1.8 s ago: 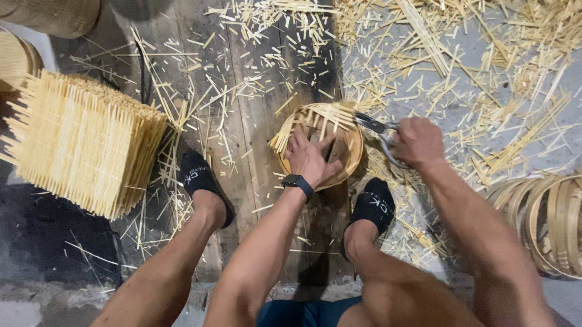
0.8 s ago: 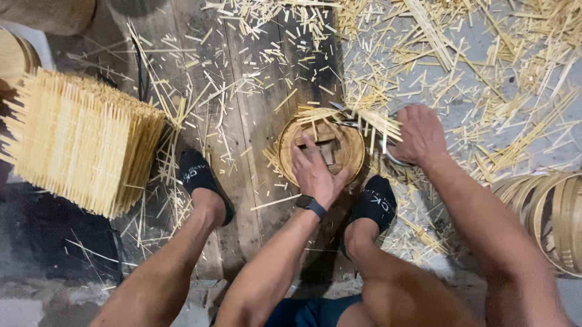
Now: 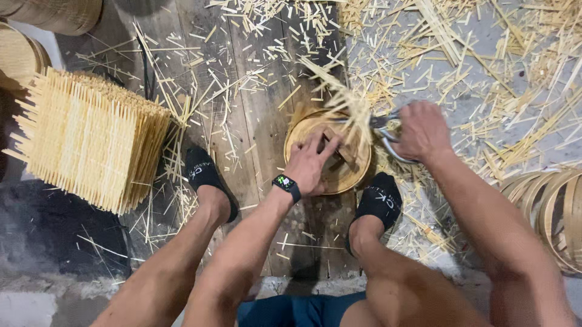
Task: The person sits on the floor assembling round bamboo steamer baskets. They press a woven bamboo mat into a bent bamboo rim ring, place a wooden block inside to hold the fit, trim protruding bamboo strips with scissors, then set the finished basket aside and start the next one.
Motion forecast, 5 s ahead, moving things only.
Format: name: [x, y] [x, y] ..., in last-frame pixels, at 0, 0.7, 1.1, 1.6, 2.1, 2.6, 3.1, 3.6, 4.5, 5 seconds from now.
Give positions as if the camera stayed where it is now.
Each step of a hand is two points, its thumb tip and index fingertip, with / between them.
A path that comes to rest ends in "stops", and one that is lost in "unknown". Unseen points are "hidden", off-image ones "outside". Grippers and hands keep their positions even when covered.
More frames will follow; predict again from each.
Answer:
large metal scissors: [377, 123] [381, 124] [375, 121] [369, 123] [375, 125] [444, 114] [438, 106] stops
round wooden mold with block handle: [329, 153] [327, 151] [328, 153] [331, 156] [324, 155] [324, 158] [336, 164] [330, 161] [326, 145] [321, 156]
round woven bamboo basket: [327, 153] [325, 151] [326, 152] [329, 155] [323, 153] [324, 155] [334, 161] [330, 158] [322, 141] [322, 157]
left hand: [321, 187]/[337, 133] [344, 178]/[345, 133] [331, 185]/[351, 146] [339, 183]/[335, 132] [316, 186]/[343, 140] [312, 124]/[302, 109] [329, 119]/[322, 118] [294, 152]/[290, 149] [298, 168]/[301, 160] [278, 142]/[294, 147]
right hand: [396, 134]/[412, 122] [396, 134]/[413, 122] [395, 137]/[411, 122] [388, 137]/[406, 119] [393, 139]/[409, 130] [427, 135]/[466, 124] [365, 144]/[369, 143] [367, 164]/[367, 161] [343, 171]/[382, 126] [313, 172]/[348, 128]

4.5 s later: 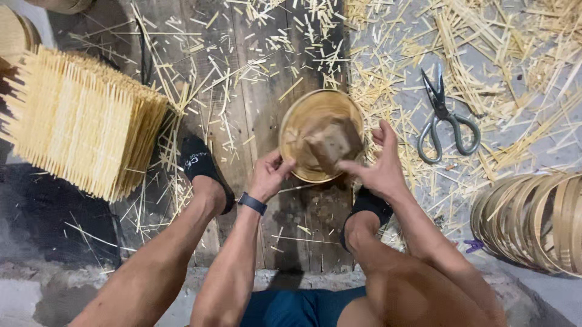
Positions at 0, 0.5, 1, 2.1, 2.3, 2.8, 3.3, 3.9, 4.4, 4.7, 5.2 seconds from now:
round wooden mold with block handle: [326, 140] [321, 151] [437, 116] [405, 151] [352, 133] [310, 118] [310, 118] hidden hidden hidden hidden
round woven bamboo basket: [321, 136] [321, 152] [313, 146] outside stops
woven bamboo mat: hidden hidden hidden hidden [37, 116] [37, 116] [3, 107] [303, 128] [302, 132] [301, 143] [302, 135]
left hand: [296, 162]/[299, 154] [277, 135]/[292, 142] [331, 158]/[320, 139] [271, 69]/[264, 66] [304, 112]/[309, 108] [141, 125]/[95, 105] [54, 126]/[54, 117] [296, 192]/[301, 170] [260, 141]/[255, 138] [250, 148]/[240, 141] [211, 129]/[189, 117]
right hand: [342, 167]/[382, 124] [312, 166]/[348, 124] [449, 133]/[455, 109] [438, 161]/[425, 137] [397, 134]/[384, 122] [376, 140]/[367, 144] [383, 143]/[373, 145] [357, 128]/[357, 125] [346, 138]/[349, 134] [408, 153]/[423, 139] outside

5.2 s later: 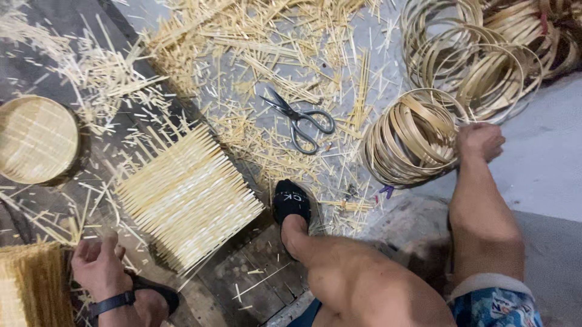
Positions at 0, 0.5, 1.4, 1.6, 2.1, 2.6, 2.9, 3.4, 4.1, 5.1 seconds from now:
woven bamboo mat: [189, 198] [189, 198] [189, 198] [189, 198] [189, 198] [189, 198] [189, 198] [189, 198] [189, 172] [198, 189]
bamboo rim ring: [435, 123] [266, 222] [182, 193] [183, 196] [195, 182] [194, 180] [196, 178] [201, 179] [198, 176] [205, 188]
left hand: [110, 235]/[84, 237] [147, 130]/[195, 167] [95, 182]/[114, 195] [103, 186]/[114, 203] [155, 200]/[150, 199] [159, 203]/[152, 199] [164, 202]/[157, 201] [168, 201]/[162, 200] [166, 153]/[169, 152] [176, 149]/[180, 160]
right hand: [465, 122]/[473, 124] [215, 178]/[219, 170] [189, 121]/[197, 142] [196, 124]/[200, 144] [220, 152]/[217, 138] [217, 150]/[216, 142] [219, 150]/[218, 141] [225, 148]/[226, 141] [208, 231]/[183, 203] [196, 139]/[216, 150]

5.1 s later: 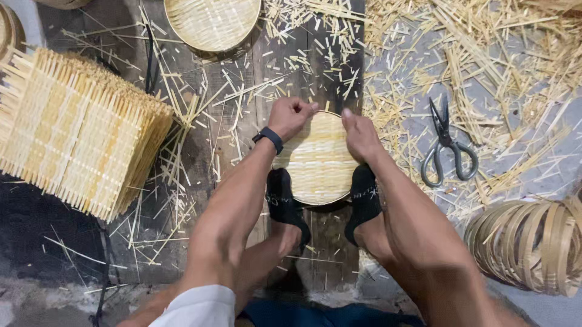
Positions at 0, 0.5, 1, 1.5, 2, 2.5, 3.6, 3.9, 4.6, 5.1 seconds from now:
large metal scissors: [445, 140] [445, 140] [439, 134] [433, 166] [369, 175] [390, 170] [382, 145] [390, 146] [388, 144] [374, 142]
round wooden mold with block handle: hidden hidden [314, 152] [324, 158] [323, 162] [331, 158] [338, 166] [335, 165] stops
woven bamboo mat: [316, 159] [327, 149] [316, 156] [323, 161] [322, 163] [330, 159] [336, 168] stops
bamboo rim ring: [316, 158] [327, 147] [315, 155] [322, 161] [322, 163] [329, 159] [335, 167] stops
left hand: [316, 106]/[309, 115] [329, 138]/[318, 120] [287, 172]/[282, 147] [336, 180]/[326, 127] [339, 183]/[330, 139] [348, 165]/[321, 132] [340, 187]/[350, 145] [331, 186]/[354, 151] [343, 192]/[351, 156] [329, 199]/[354, 174]
right hand: [344, 112]/[348, 131] [477, 126]/[487, 129] [428, 165]/[456, 147] [415, 181]/[421, 188] [358, 188]/[366, 201] [385, 185]/[407, 175] [392, 162]/[411, 148] [395, 158]/[413, 152] [396, 155]/[410, 145] [387, 154]/[404, 140]

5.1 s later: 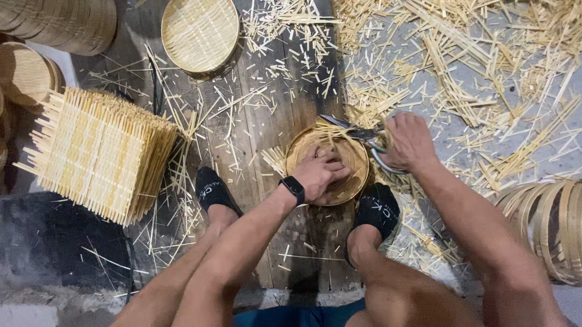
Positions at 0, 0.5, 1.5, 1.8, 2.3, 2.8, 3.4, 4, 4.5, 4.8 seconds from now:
large metal scissors: [368, 135] [371, 132] [376, 135] [375, 135] [368, 132] [385, 125] [431, 134] stops
woven bamboo mat: [327, 165] [325, 161] [322, 160] [320, 162] [315, 160] [317, 163] [325, 170] [328, 173] [324, 172] [321, 166]
bamboo rim ring: [327, 165] [325, 161] [322, 160] [320, 162] [315, 160] [317, 163] [325, 170] [328, 173] [324, 172] [321, 166]
left hand: [327, 196]/[349, 169] [344, 177]/[317, 137] [349, 170]/[322, 130] [348, 179]/[329, 132] [334, 189]/[340, 146] [328, 193]/[345, 162] [319, 135]/[315, 132] [312, 128]/[309, 128] [290, 161]/[284, 160] [296, 185]/[302, 179]
right hand: [385, 147]/[401, 131] [387, 152]/[399, 134] [391, 143]/[400, 133] [391, 142]/[400, 131] [391, 144]/[400, 137] [395, 137]/[408, 131] [370, 160]/[377, 146] [357, 155]/[364, 154] [360, 170]/[362, 170] [359, 179]/[356, 182]

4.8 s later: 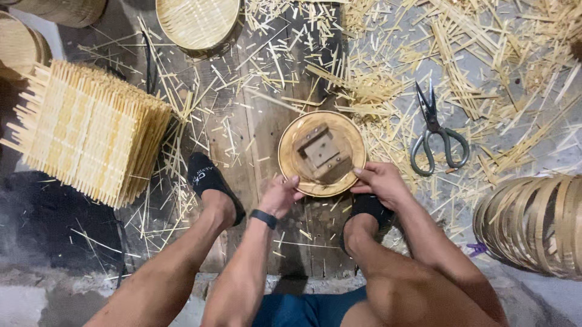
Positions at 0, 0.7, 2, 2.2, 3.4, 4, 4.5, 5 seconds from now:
round wooden mold with block handle: [322, 153] [322, 152] [323, 161] [377, 142] [462, 184] [426, 166] [325, 132] [319, 133]
woven bamboo mat: [322, 153] [321, 155] [320, 161] [316, 159] outside stops
bamboo rim ring: [322, 153] [321, 155] [320, 161] [316, 159] outside stops
left hand: [294, 173]/[299, 167] [304, 180]/[304, 173] [275, 139]/[286, 149] [264, 131]/[270, 130] [216, 48]/[220, 31] [233, 57]/[227, 37] [274, 111]/[282, 119] [143, 143]/[123, 135]
right hand: [358, 168]/[354, 171] [356, 167]/[352, 168] [312, 183]/[311, 139] [369, 160]/[396, 111] [456, 189]/[503, 168] [439, 176]/[452, 146] [353, 135]/[345, 136] [366, 102]/[379, 69]

